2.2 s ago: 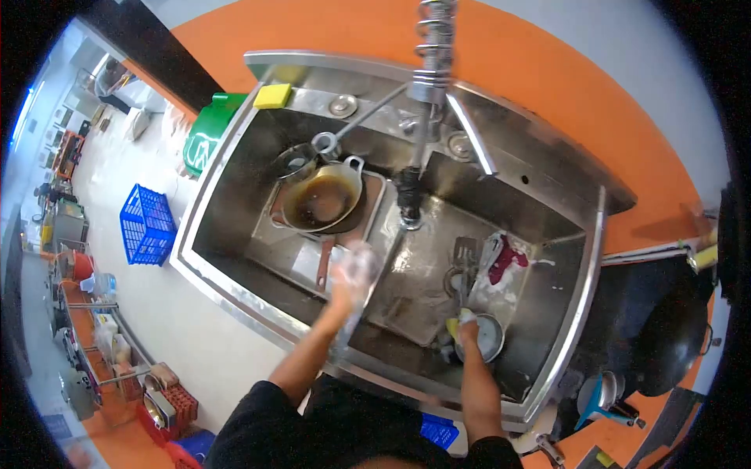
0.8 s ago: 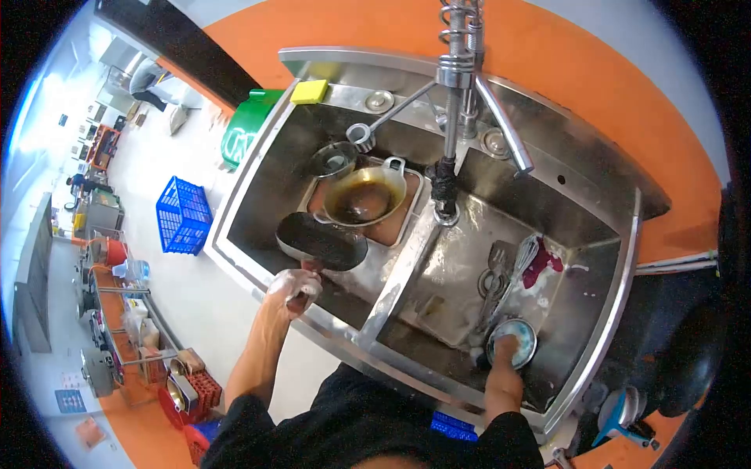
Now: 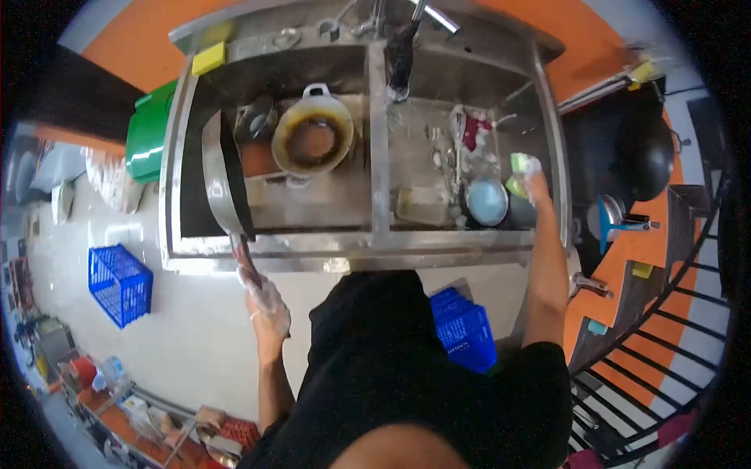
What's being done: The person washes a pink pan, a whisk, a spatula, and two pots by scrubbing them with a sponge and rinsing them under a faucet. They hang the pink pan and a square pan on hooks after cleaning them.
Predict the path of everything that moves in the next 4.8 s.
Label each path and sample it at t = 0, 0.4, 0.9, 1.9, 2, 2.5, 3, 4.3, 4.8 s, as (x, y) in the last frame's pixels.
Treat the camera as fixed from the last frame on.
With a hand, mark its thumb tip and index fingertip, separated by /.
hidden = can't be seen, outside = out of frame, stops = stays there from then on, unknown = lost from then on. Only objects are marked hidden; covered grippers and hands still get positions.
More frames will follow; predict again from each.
square black grill pan with brown handle: (227, 178) (318, 164) (360, 175) (369, 186) (376, 179) (397, 190) (387, 202) (387, 192) (385, 197)
soapy yellow sponge: (520, 174) (445, 153) (373, 145) (402, 184) (356, 218) (366, 214) (410, 148) (327, 184) (419, 210)
left hand: (270, 280)/(251, 262) (308, 276)/(310, 257) (338, 259)/(341, 259) (334, 264)/(330, 263) (336, 268)/(333, 262) (345, 263)/(333, 277) (341, 264)/(329, 267) stops
right hand: (520, 173)/(526, 159) (442, 163)/(459, 130) (374, 175)/(369, 159) (409, 212)/(408, 206) (377, 236)/(375, 232) (369, 232)/(362, 224) (402, 169)/(393, 151) (316, 200)/(316, 179) (427, 226)/(425, 221)

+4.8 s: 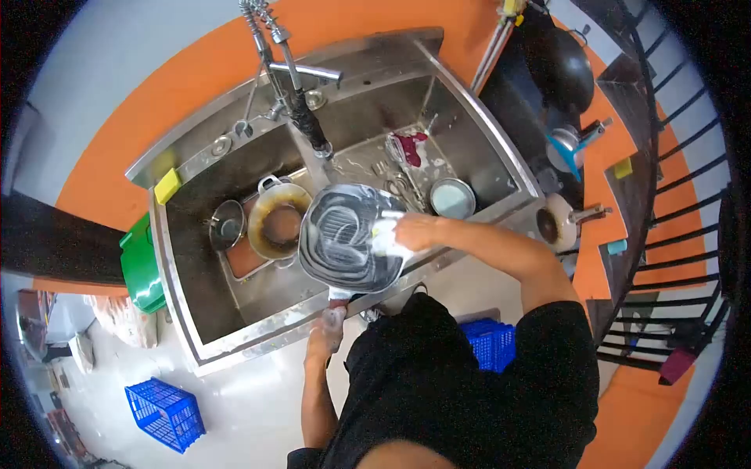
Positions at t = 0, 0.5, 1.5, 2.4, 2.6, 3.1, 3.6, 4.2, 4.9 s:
square black grill pan with brown handle: (349, 238) (358, 231) (419, 156) (415, 107) (401, 127) (383, 131) (379, 108) (364, 102) (398, 98)
soapy yellow sponge: (386, 236) (300, 230) (501, 160) (453, 130) (421, 111) (374, 79) (406, 74) (344, 50) (381, 67)
left hand: (339, 311)/(335, 318) (336, 312)/(329, 320) (353, 236)/(346, 222) (426, 151)/(402, 135) (424, 157)/(402, 136) (403, 171)/(379, 141) (421, 151)/(394, 104) (399, 147)/(370, 124) (420, 165)/(409, 160)
right hand: (399, 246)/(397, 243) (305, 240)/(291, 223) (506, 137)/(494, 131) (454, 113)/(447, 103) (411, 113)/(421, 79) (388, 65)/(367, 74) (372, 48)/(363, 48) (378, 51)/(367, 42) (378, 110)/(354, 115)

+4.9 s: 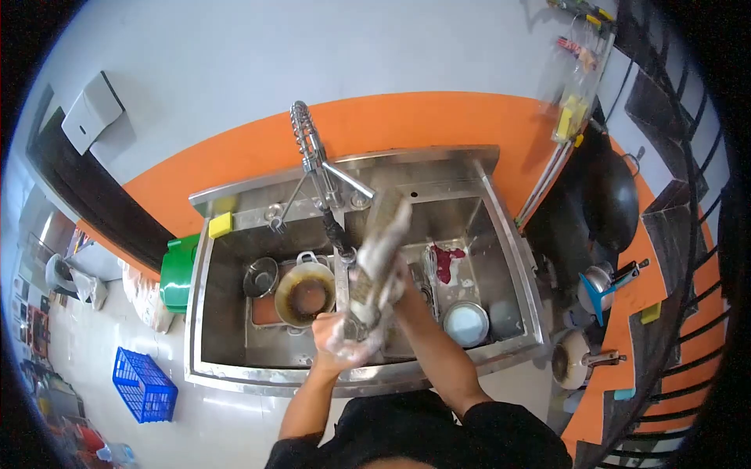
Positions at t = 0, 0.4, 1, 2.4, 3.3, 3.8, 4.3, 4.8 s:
square black grill pan with brown handle: (378, 260) (378, 317) (333, 328) (323, 334) (365, 321) (399, 298) (393, 275) (384, 275)
soapy yellow sponge: (402, 204) (422, 207) (416, 231) (319, 340) (408, 289) (461, 322) (416, 323) (424, 323)
left hand: (376, 323)/(366, 318) (334, 365)/(328, 359) (268, 351)/(281, 329) (285, 344)/(301, 333) (325, 312)/(328, 306) (366, 280)/(366, 274) (309, 323)/(314, 325) (296, 318)/(293, 324)
right hand: (391, 244)/(370, 242) (424, 188)/(422, 195) (411, 214)/(413, 223) (318, 352)/(315, 317) (404, 286)/(409, 265) (451, 303)/(444, 314) (410, 315)/(415, 307) (417, 315)/(420, 303)

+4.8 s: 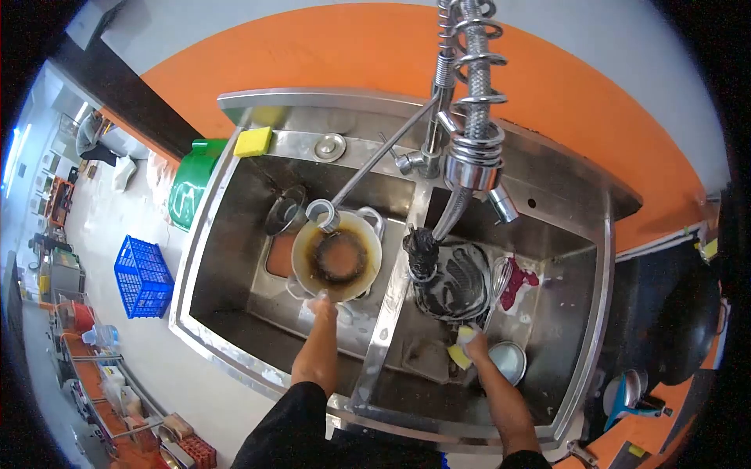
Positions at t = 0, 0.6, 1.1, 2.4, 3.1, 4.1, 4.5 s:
soapy yellow sponge: (462, 348) (496, 362) (496, 366) (499, 364) (525, 336) (274, 327) (274, 344)
stained two-handled metal pot: (337, 256) (339, 253) (334, 246) (339, 263) (232, 306) (220, 332) (237, 319)
left hand: (320, 285)/(313, 289) (364, 259)/(352, 241) (369, 255)/(367, 235) (328, 294)/(325, 293) (252, 334)/(236, 298) (215, 338)/(205, 309) (253, 354)/(243, 322)
right hand: (460, 335)/(469, 322) (497, 351)/(507, 345) (503, 353)/(509, 348) (496, 365)/(500, 362) (510, 338)/(522, 328) (297, 358)/(301, 352) (302, 373)/(302, 359)

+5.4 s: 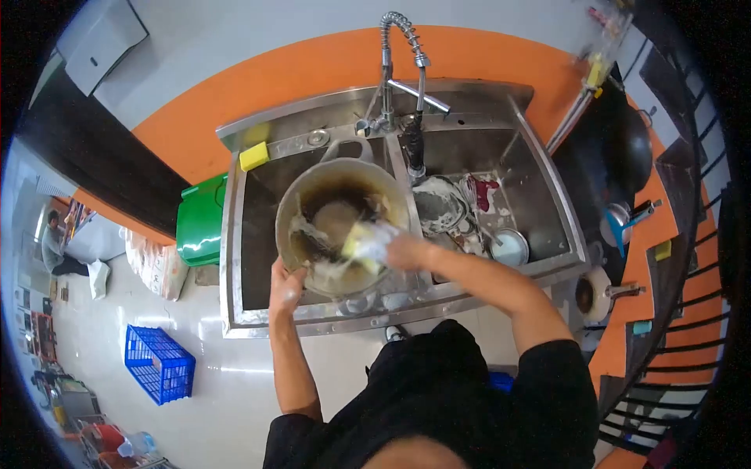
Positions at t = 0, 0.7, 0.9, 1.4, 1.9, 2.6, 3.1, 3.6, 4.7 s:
soapy yellow sponge: (366, 243) (342, 262) (387, 248) (379, 265) (381, 209) (371, 263) (396, 218) (421, 225) (423, 265)
stained two-handled metal pot: (341, 227) (341, 228) (362, 240) (396, 254) (400, 258) (405, 262) (403, 260) stops
left hand: (306, 264)/(305, 245) (336, 280)/(324, 275) (352, 288)/(342, 276) (379, 299)/(374, 285) (382, 301)/(379, 288) (377, 299)/(371, 289) (379, 295)/(370, 279) (368, 289)/(362, 278) (362, 291)/(353, 275)
right hand: (383, 256)/(368, 248) (381, 293)/(382, 282) (396, 288)/(402, 274) (397, 284)/(395, 281) (387, 237)/(390, 239) (384, 274)/(375, 262) (396, 246)/(397, 243) (415, 250)/(413, 245) (421, 261)/(421, 252)

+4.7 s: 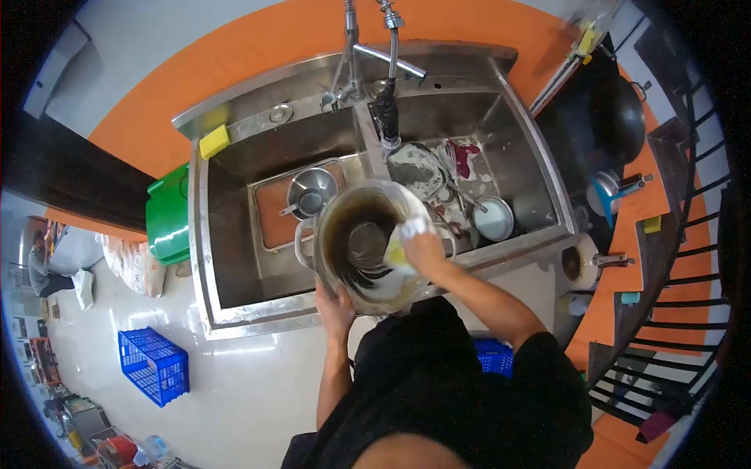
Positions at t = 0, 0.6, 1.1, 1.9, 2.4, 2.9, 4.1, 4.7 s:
soapy yellow sponge: (402, 245) (374, 291) (411, 253) (406, 205) (308, 250) (236, 200) (407, 209) (342, 212)
stained two-handled metal pot: (373, 246) (379, 238) (377, 245) (321, 231) (290, 216) (289, 252) (307, 203) (288, 208)
left hand: (339, 283)/(327, 266) (341, 280)/(329, 260) (339, 279)/(327, 262) (253, 259)/(270, 238) (274, 251)/(273, 236) (280, 292)/(275, 273) (248, 255)/(234, 243) (260, 255)/(250, 239)
right hand: (400, 241)/(400, 231) (385, 298)/(385, 294) (410, 286)/(407, 281) (399, 204)/(392, 185) (302, 249)/(303, 205) (238, 242)/(228, 224) (371, 184)/(366, 162) (313, 225)/(305, 189)

